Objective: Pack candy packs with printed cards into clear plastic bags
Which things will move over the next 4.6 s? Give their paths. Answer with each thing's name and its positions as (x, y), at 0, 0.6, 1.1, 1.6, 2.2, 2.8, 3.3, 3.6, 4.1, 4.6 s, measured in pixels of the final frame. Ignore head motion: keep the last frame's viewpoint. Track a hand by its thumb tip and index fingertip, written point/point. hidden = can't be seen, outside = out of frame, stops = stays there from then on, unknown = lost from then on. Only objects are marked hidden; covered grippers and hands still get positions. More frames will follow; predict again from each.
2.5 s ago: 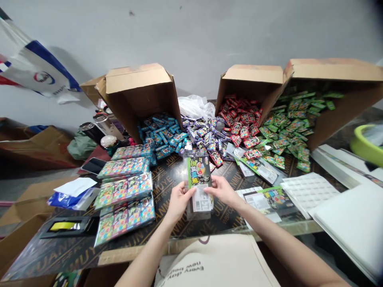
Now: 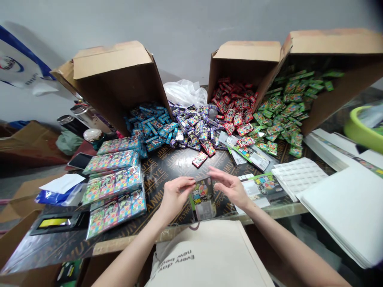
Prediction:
clear plastic bag with printed card: (202, 199) (178, 195) (181, 198) (182, 202) (184, 195) (182, 192) (161, 200) (161, 200) (161, 200) (179, 194)
blue candy pack: hidden hidden (155, 141) (190, 178) (207, 189) hidden hidden hidden hidden hidden
purple candy pack: hidden hidden hidden hidden hidden (214, 142) (209, 163) (208, 189) (202, 183) (202, 187)
left hand: (195, 189)/(197, 186) (165, 202)/(163, 205) (193, 211)/(192, 183) (188, 178)/(193, 183) (193, 203)/(192, 176) (190, 202)/(189, 176) (189, 181)/(187, 171) (202, 181)/(203, 186) (196, 184)/(196, 184) (190, 202)/(187, 174)
right hand: (214, 187)/(210, 174) (173, 163)/(169, 153) (155, 145)/(155, 144) (195, 189)/(190, 162) (213, 199)/(204, 178) (208, 148)/(212, 137) (215, 155)/(210, 154) (204, 175)/(201, 168) (205, 194)/(202, 169) (204, 201)/(200, 175)

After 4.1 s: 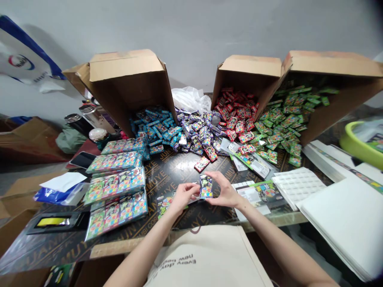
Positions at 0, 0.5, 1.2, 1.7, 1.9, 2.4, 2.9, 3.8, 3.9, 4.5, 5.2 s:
clear plastic bag with printed card: (172, 203) (187, 195) (185, 197) (182, 202) (182, 202) (192, 196) (189, 195) (176, 201) (176, 201) (187, 196) (185, 192)
red candy pack: (202, 164) (202, 164) (200, 167) (197, 191) (202, 191) (208, 193) (205, 191) hidden hidden hidden hidden
green candy pack: hidden hidden hidden hidden hidden hidden (261, 144) (203, 184) (202, 185) (208, 194) (216, 183)
left hand: (200, 188)/(200, 188) (192, 206)/(191, 177) (196, 203)/(193, 181) (197, 182)/(190, 170) (198, 186)/(192, 173) (195, 206)/(193, 178) (193, 201)/(194, 178) (203, 185)/(201, 183) (204, 186)/(202, 184) (191, 208)/(192, 178) (190, 204)/(187, 175)
right hand: (209, 198)/(207, 173) (207, 205)/(204, 179) (198, 173)/(201, 156) (204, 204)/(203, 182) (207, 202)/(202, 179) (211, 206)/(207, 175) (252, 146)/(264, 141) (209, 198)/(209, 169) (207, 199)/(205, 172) (215, 207)/(206, 180) (210, 192)/(207, 170)

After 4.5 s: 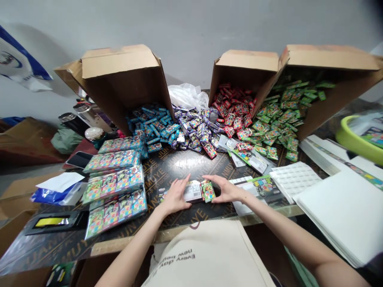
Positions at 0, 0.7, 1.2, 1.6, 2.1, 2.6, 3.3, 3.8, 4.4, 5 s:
clear plastic bag with printed card: (186, 192) (184, 189) (182, 187) (186, 188) (187, 190) (198, 191) (200, 197) (202, 197) (205, 196) (202, 197)
green candy pack: (207, 191) (214, 179) (214, 180) (206, 184) (206, 184) hidden hidden hidden hidden hidden
left hand: (190, 204)/(190, 175) (189, 200)/(186, 172) (190, 198)/(183, 170) (192, 200)/(187, 170) (194, 201)/(189, 169) (190, 179)/(193, 175) (195, 174)/(194, 173) (197, 177)/(196, 179) stops
right hand: (214, 202)/(205, 177) (209, 188)/(206, 166) (213, 190)/(209, 165) (211, 195)/(204, 170) (212, 196)/(197, 169) (201, 164)/(202, 159) (206, 171)/(204, 170) (205, 174)/(203, 176) (233, 179)/(232, 177) (224, 168)/(227, 170)

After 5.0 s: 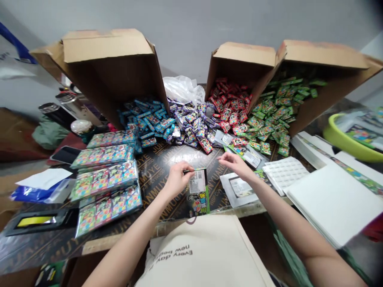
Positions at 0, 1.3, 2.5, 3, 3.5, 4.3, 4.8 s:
clear plastic bag with printed card: (199, 191) (188, 189) (194, 192) (193, 194) (192, 195) (121, 219) (104, 209)
blue candy pack: hidden hidden hidden hidden hidden (154, 207) (131, 196)
green candy pack: hidden hidden hidden hidden hidden (80, 231) (82, 217)
left hand: (194, 172)/(195, 173) (191, 209)/(201, 190) (191, 173)/(192, 170) (188, 174)/(189, 174) (193, 175)/(187, 175) (139, 222)/(151, 202) (132, 210)/(130, 198)
right hand: (220, 163)/(223, 164) (225, 180)/(224, 176) (222, 170)/(224, 172) (187, 171)/(192, 171) (188, 172)/(193, 170) (200, 171)/(200, 170) (211, 171)/(209, 169)

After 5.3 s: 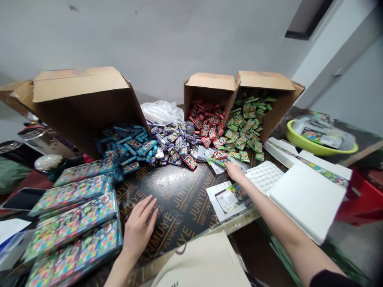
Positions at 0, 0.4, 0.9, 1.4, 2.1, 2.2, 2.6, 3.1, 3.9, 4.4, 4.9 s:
clear plastic bag with printed card: (226, 163) (189, 171) (168, 214) (167, 223) (161, 209) (162, 208) (174, 208) (169, 220) (166, 230) (165, 233) (164, 233)
left hand: (156, 213)/(158, 201) (183, 191)/(173, 175) (169, 201)/(183, 198) (175, 212)/(180, 204) (161, 200)/(166, 205) (160, 199)/(166, 201) (174, 206)/(175, 196) (167, 197)/(170, 189) (170, 202)/(169, 201) (171, 203)/(171, 203) (170, 212)/(172, 211)
right hand: (228, 169)/(224, 165) (200, 177)/(195, 170) (176, 189)/(180, 174) (180, 209)/(170, 188) (172, 204)/(168, 195) (173, 216)/(168, 204) (176, 190)/(177, 185) (181, 186)/(179, 186) (179, 200)/(178, 199) (179, 203)/(177, 204) (189, 204)/(182, 199)

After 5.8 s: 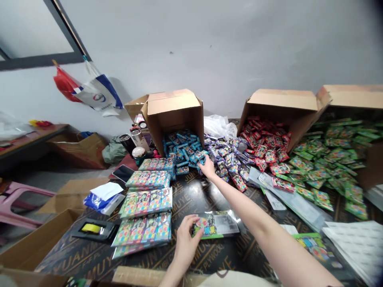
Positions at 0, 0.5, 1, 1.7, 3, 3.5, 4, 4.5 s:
clear plastic bag with printed card: (215, 224) (219, 227) (219, 227) (219, 227) (224, 218) (224, 228) (226, 221) (226, 221)
blue candy pack: (201, 160) (214, 205) (231, 215) (235, 224) hidden hidden hidden hidden
purple candy pack: hidden hidden hidden hidden hidden (235, 168) (241, 224) (231, 219)
left hand: (201, 227)/(200, 219) (208, 197)/(215, 198) (230, 216)/(227, 208) (239, 228)/(231, 221) (221, 232)/(216, 198) (221, 251)/(219, 210) (224, 237)/(220, 200) (222, 237)/(217, 201)
right hand: (199, 164)/(202, 157) (228, 213)/(220, 204) (232, 233)/(234, 196) (240, 248)/(239, 203) (235, 227)/(235, 201) (234, 179)/(233, 160) (244, 239)/(235, 208) (239, 202)/(240, 186)

